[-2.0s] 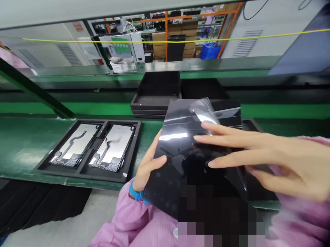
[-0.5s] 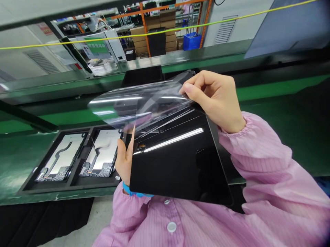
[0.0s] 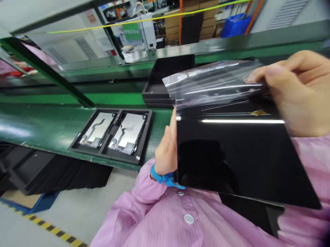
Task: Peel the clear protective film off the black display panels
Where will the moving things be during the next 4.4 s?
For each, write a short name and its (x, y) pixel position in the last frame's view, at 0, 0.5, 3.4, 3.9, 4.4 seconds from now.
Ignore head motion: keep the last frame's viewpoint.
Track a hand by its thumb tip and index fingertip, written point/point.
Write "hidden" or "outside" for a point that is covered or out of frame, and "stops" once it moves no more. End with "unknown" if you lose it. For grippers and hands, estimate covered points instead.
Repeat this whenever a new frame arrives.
black display panel: (235, 137) (219, 139) (242, 164) (207, 157) (191, 153)
clear protective film: (211, 84) (201, 123) hidden hidden hidden
left hand: (163, 124)/(178, 104) (179, 129)/(176, 116) (180, 176)/(182, 159) (167, 160)/(155, 146) (164, 151)/(151, 138)
right hand: (261, 68)/(274, 83) (233, 118)/(246, 119) unknown

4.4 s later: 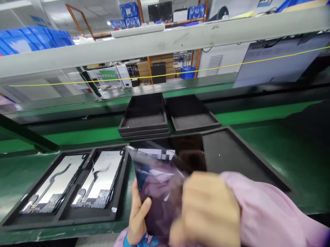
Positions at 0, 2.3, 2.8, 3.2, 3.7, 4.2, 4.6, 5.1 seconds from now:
black display panel: (170, 185) (88, 216) (84, 187) (97, 176) (92, 179) stops
black foam two-slot tray: (219, 165) outside (47, 196) (69, 180) (67, 184) (67, 184) (71, 185) (64, 186)
black display panel: hidden (178, 168) (178, 168) (178, 168) (178, 168) (187, 176) stops

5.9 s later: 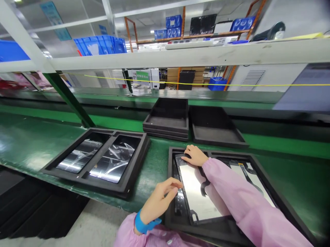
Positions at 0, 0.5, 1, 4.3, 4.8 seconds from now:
black display panel: (201, 189) (208, 168) (210, 186) (205, 166) (216, 167)
clear protective film: hidden hidden (210, 188) (194, 132) (202, 123)
left hand: (179, 187)/(184, 188) (170, 155)/(177, 150) (195, 185)/(191, 158) (167, 151)/(167, 142) (177, 147)/(175, 131)
right hand: (181, 157)/(185, 155) (202, 192)/(196, 184) (223, 134)/(222, 150) (219, 127)/(228, 138) (226, 126)/(234, 134)

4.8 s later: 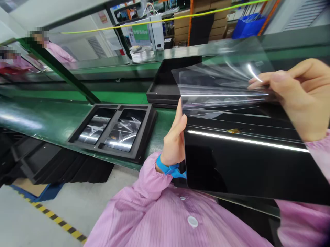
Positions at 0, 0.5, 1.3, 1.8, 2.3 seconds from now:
black display panel: (245, 137) (223, 139) (208, 167) (210, 164) (212, 160)
clear protective film: (224, 79) (212, 128) (206, 162) (204, 167) (215, 152)
left hand: (184, 115)/(182, 96) (181, 117)/(184, 105) (170, 162)/(159, 138) unknown
right hand: (268, 75)/(281, 88) (248, 120)/(243, 125) (228, 201)/(227, 209) (229, 204)/(231, 216) (263, 120)/(260, 127)

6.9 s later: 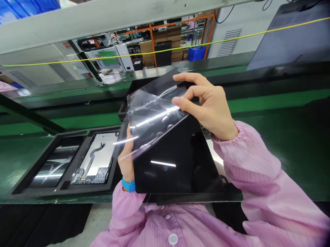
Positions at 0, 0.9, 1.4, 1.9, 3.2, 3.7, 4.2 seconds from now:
black display panel: (173, 144) (167, 163) (141, 169) (162, 154) (50, 161) (49, 162) (17, 173)
clear protective film: (152, 113) (170, 99) (166, 114) (163, 127) hidden hidden hidden
left hand: (138, 139)/(131, 126) (147, 163)/(136, 118) (146, 146)/(142, 118) (134, 138)/(139, 125) (75, 158)/(72, 151) (77, 155)/(74, 150) (138, 153)/(157, 140)
right hand: (172, 100)/(183, 110) (210, 88)/(210, 104) unknown

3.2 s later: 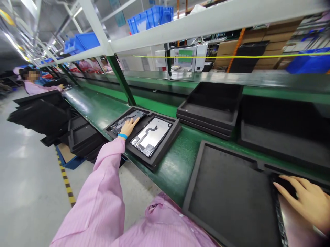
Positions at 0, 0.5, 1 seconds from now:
black display panel: (126, 122) (126, 123) (133, 126)
left hand: (137, 128)/(137, 122) (139, 127)/(139, 122) (210, 160)/(227, 157)

